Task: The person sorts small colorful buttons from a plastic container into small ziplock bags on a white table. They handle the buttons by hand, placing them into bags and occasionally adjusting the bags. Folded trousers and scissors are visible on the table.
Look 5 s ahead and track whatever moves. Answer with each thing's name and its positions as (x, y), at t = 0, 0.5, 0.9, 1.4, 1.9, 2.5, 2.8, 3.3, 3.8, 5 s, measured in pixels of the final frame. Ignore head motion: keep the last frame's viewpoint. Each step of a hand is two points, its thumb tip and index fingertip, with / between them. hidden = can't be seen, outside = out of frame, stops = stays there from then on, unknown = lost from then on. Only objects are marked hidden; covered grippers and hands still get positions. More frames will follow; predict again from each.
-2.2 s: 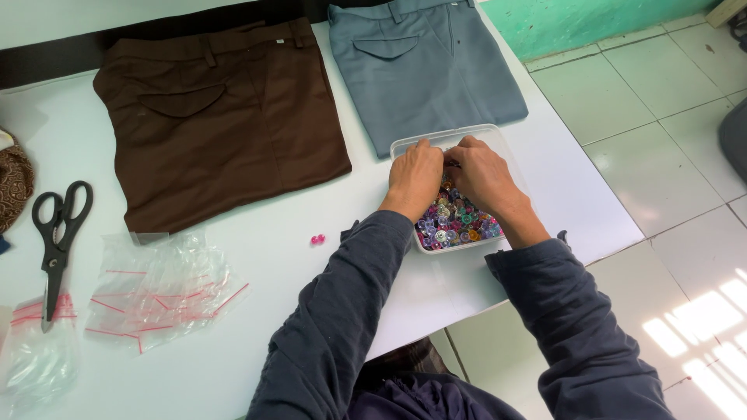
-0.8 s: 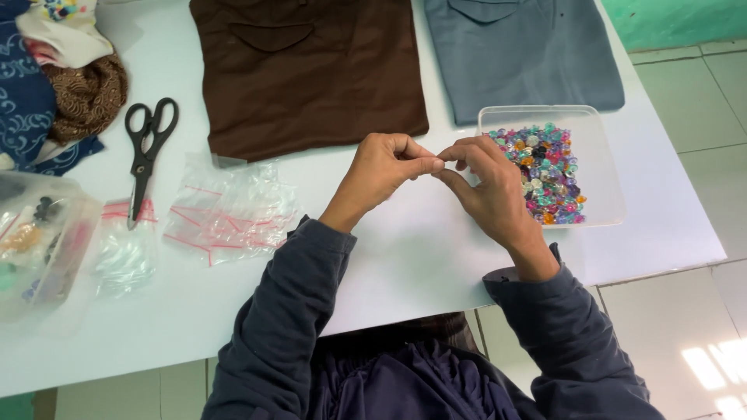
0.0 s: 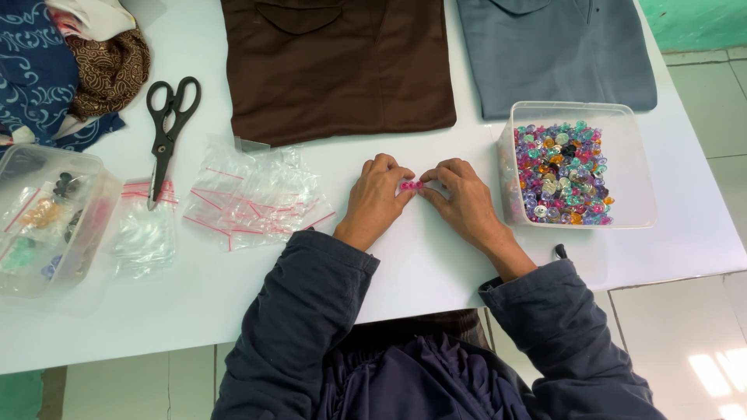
small pink button: hidden hidden hidden hidden hidden (595, 138) (586, 133) (585, 123) (429, 151) (426, 181)
left hand: (409, 191)/(408, 177) (412, 184)/(414, 171) (549, 151)/(559, 139) (560, 157)/(559, 151) (545, 152)/(547, 152) (591, 135)/(574, 142) (586, 134)/(581, 135) (588, 132)/(577, 128) (433, 159)/(437, 160) (416, 189)/(414, 177)
right hand: (425, 191)/(426, 181) (442, 180)/(436, 174) (588, 147)/(580, 139) (573, 159)/(571, 146) (564, 162)/(561, 149) (583, 140)/(588, 130) (584, 140)/(591, 126) (595, 132)/(592, 118) (434, 160)/(428, 149) (432, 186)/(429, 176)

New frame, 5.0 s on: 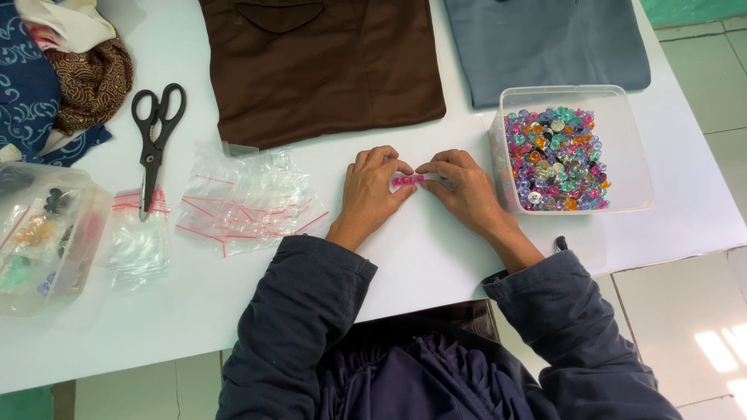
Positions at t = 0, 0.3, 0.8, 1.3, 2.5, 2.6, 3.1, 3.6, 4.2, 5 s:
small pink button: hidden hidden hidden hidden (441, 154) (410, 170) (387, 193) stops
left hand: (411, 187)/(408, 174) (416, 170)/(415, 157) (565, 153)/(574, 139) (541, 148)/(540, 144) (435, 154)/(449, 111) (406, 172)/(416, 132) (384, 203)/(391, 181) (384, 199)/(387, 168) (539, 162)/(559, 140) (528, 173)/(528, 161)
right hand: (427, 183)/(423, 172) (439, 178)/(432, 171) (622, 140)/(616, 124) (567, 149)/(557, 143) (443, 161)/(443, 146) (415, 174)/(415, 162) (396, 196)/(391, 190) (408, 190)/(399, 177) (576, 161)/(566, 147) (547, 171)/(545, 161)

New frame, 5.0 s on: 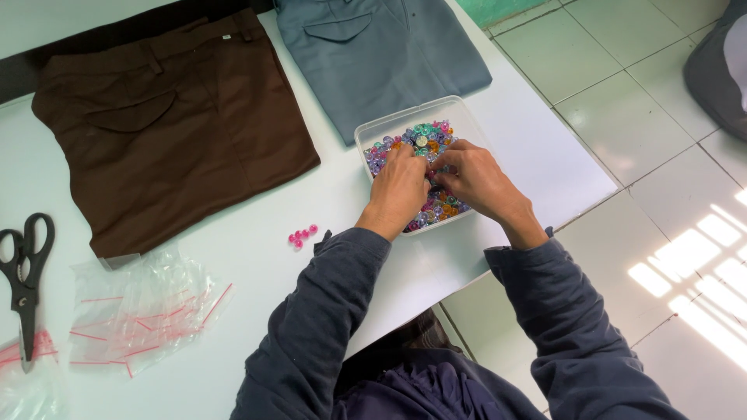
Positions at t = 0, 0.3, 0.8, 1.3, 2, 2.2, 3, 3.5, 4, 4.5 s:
small pink button: hidden (433, 169) (406, 180) (316, 237) (311, 239) stops
left hand: (423, 184)/(420, 172) (426, 169)/(423, 164) (397, 179)/(396, 182) (304, 243)/(305, 241) (291, 258)/(293, 245) (287, 252)/(288, 240) (399, 170)/(400, 168) (392, 173)/(395, 169) (392, 188)/(394, 183) (408, 172)/(404, 174)
right hand: (436, 178)/(433, 168) (430, 172)/(435, 162) (402, 189)/(405, 178) (315, 248)/(313, 237) (315, 242)/(312, 233) (318, 241)/(316, 233) (424, 163)/(419, 157) (423, 173)/(415, 169) (416, 179)/(413, 173) (415, 161)/(411, 156)

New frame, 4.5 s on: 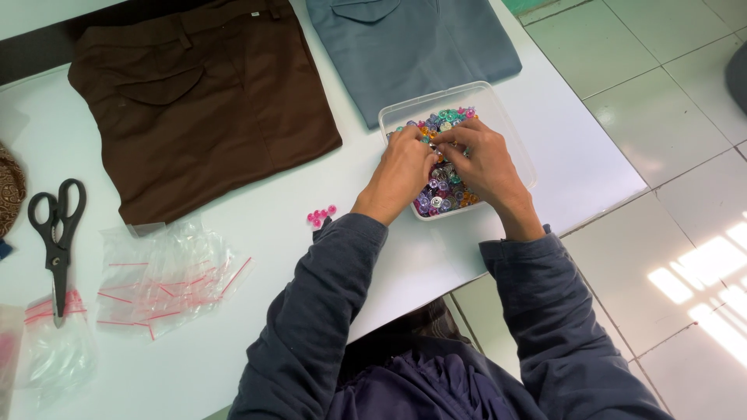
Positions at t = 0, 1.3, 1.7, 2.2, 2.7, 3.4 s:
small pink button: (434, 145) (336, 221) (336, 219) (332, 218) (333, 219) (318, 228)
left hand: (433, 157)/(429, 160) (319, 235)/(313, 209) (326, 230)/(314, 209) (319, 235)/(305, 214) (316, 232)/(305, 217) (286, 228)/(277, 211)
right hand: (442, 146)/(437, 141) (341, 227)/(338, 217) (343, 224)/(337, 213) (338, 222)/(331, 205) (336, 224)/(330, 207) (309, 213)/(302, 203)

